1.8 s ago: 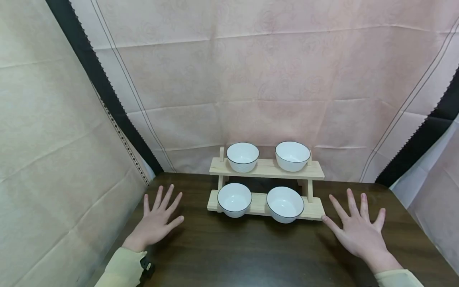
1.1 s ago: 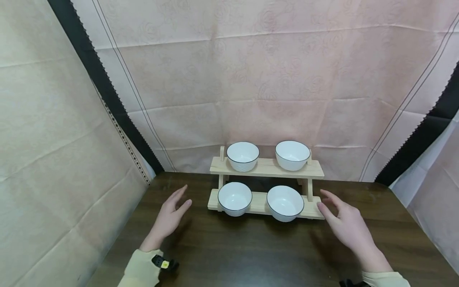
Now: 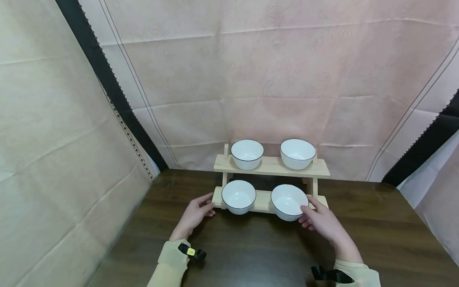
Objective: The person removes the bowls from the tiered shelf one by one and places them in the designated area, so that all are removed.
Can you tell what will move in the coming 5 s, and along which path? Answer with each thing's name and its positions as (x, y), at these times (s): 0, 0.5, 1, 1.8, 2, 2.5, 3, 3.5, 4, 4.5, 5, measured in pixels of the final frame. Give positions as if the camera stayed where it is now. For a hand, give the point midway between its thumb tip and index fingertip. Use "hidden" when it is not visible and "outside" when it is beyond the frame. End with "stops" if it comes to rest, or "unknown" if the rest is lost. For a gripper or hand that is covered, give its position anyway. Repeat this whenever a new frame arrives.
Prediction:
white bowl with dark rim: (289, 203) (289, 202) (289, 202) (290, 213) (285, 220) (270, 233) (252, 236) (237, 240) (227, 238) (219, 236) (219, 234)
right hand: (301, 201) (302, 201) (301, 202) (303, 209) (297, 214) (278, 223) (262, 227) (247, 231) (238, 230) (229, 229) (230, 227)

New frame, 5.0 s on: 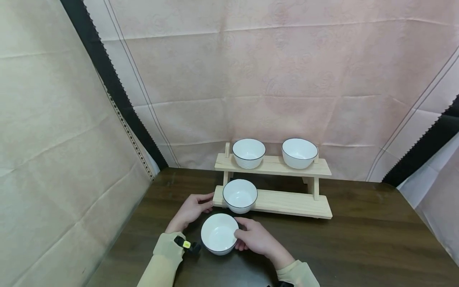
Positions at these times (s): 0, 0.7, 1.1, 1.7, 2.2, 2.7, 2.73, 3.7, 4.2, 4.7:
right hand: (231, 227) (230, 226) (229, 227) (229, 228) (228, 227) (230, 225) (231, 225) (248, 218) (256, 205) (255, 189)

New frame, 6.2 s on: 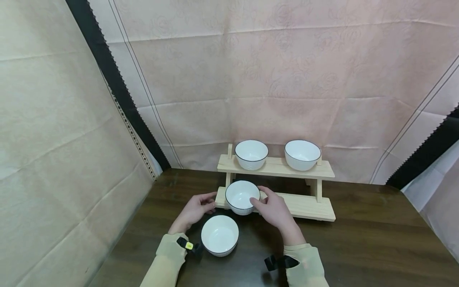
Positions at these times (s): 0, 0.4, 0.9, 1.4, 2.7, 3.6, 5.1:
white bowl with dark rim: (242, 198) (243, 198) (242, 197) (243, 197) (244, 200) (253, 207) (260, 236)
right hand: (253, 193) (253, 193) (254, 194) (254, 194) (256, 195) (264, 201) (267, 224)

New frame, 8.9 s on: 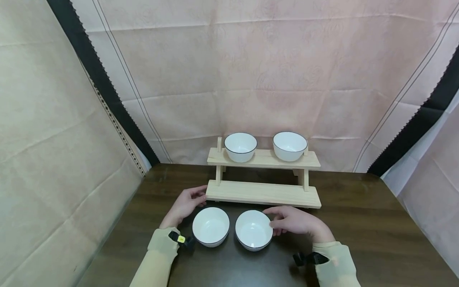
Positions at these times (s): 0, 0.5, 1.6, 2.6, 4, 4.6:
right hand: (264, 220) (264, 218) (278, 182) (308, 135) (302, 143) (302, 145)

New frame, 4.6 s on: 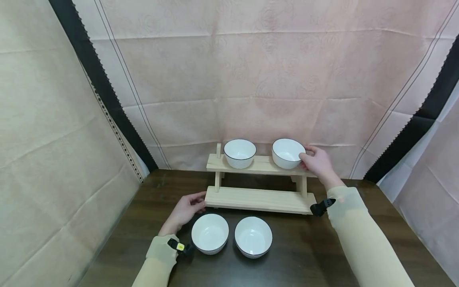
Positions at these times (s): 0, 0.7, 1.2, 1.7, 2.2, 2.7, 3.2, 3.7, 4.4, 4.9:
white bowl with dark rim: (288, 153) (290, 154) (289, 156) (288, 163) (291, 181) (293, 198) (292, 213) (293, 223) (296, 230) (296, 236)
right hand: (300, 151) (302, 152) (302, 155) (302, 163) (305, 181) (305, 194) (300, 203) (298, 210) (300, 216) (299, 220)

